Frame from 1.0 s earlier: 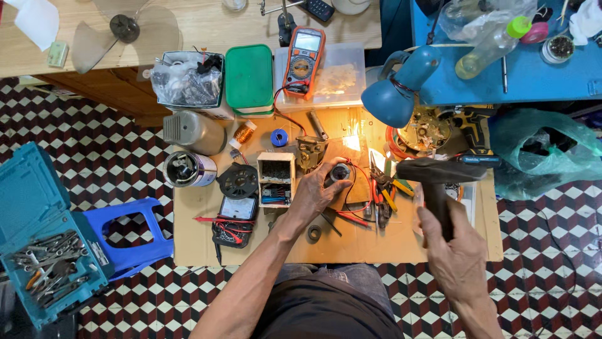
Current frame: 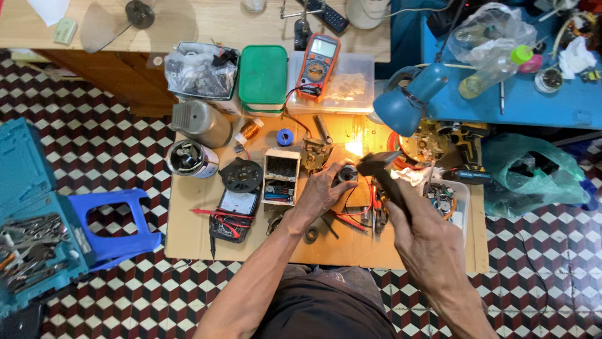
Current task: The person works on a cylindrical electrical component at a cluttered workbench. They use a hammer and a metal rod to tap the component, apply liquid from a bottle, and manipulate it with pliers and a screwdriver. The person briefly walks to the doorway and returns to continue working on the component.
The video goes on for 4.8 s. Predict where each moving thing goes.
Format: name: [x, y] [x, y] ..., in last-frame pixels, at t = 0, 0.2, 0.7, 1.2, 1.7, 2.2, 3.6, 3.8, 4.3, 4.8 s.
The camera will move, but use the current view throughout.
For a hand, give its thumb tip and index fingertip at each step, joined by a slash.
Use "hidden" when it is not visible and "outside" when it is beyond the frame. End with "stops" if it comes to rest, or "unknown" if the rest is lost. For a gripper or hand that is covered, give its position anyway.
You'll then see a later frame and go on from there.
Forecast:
hammer with wooden handle: [391, 185] [474, 194] [461, 225] [461, 238] stops
cylindrical motor rotor with steel shaft: [347, 173] [349, 174] [353, 166] [363, 176] [369, 183] [376, 175] [365, 199] [366, 190] [365, 182] [372, 181]
left hand: [358, 184]/[352, 162] [359, 185]/[352, 162] [363, 179]/[355, 155] [359, 170]/[365, 176] [367, 177]/[370, 179] [366, 173]/[375, 177] [360, 195]/[362, 196] [365, 186]/[363, 185] [365, 181]/[358, 177] [371, 184]/[364, 178]
right hand: [396, 205]/[402, 178] [452, 213]/[476, 189] [456, 236]/[479, 228] [413, 188]/[405, 184] [388, 172]/[381, 171] [393, 167]/[388, 164] [397, 182]/[388, 184] [393, 175]/[381, 179] [401, 164]/[392, 165] [396, 177]/[389, 176]

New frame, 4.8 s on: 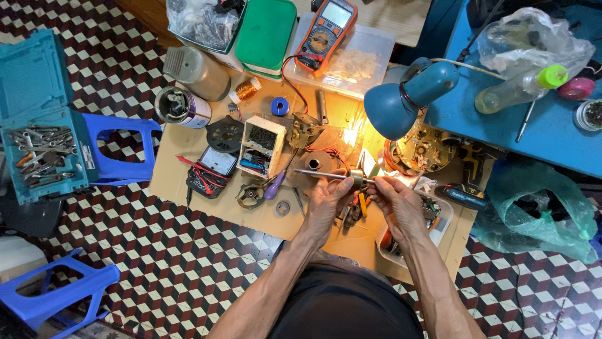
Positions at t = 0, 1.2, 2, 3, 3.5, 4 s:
cylindrical motor rotor with steel shaft: [354, 178] [383, 240] [415, 265] [404, 244] [389, 237] [388, 235]
left hand: [347, 182]/[345, 173] [376, 186]/[378, 193] [403, 145]/[397, 138] [383, 186]/[387, 182] [382, 228]/[390, 232] [371, 188]/[377, 183]
right hand: [381, 181]/[376, 177] [398, 246]/[381, 241] [422, 272]/[412, 264] [403, 251]/[400, 245] [379, 248]/[393, 242] [389, 243]/[389, 234]

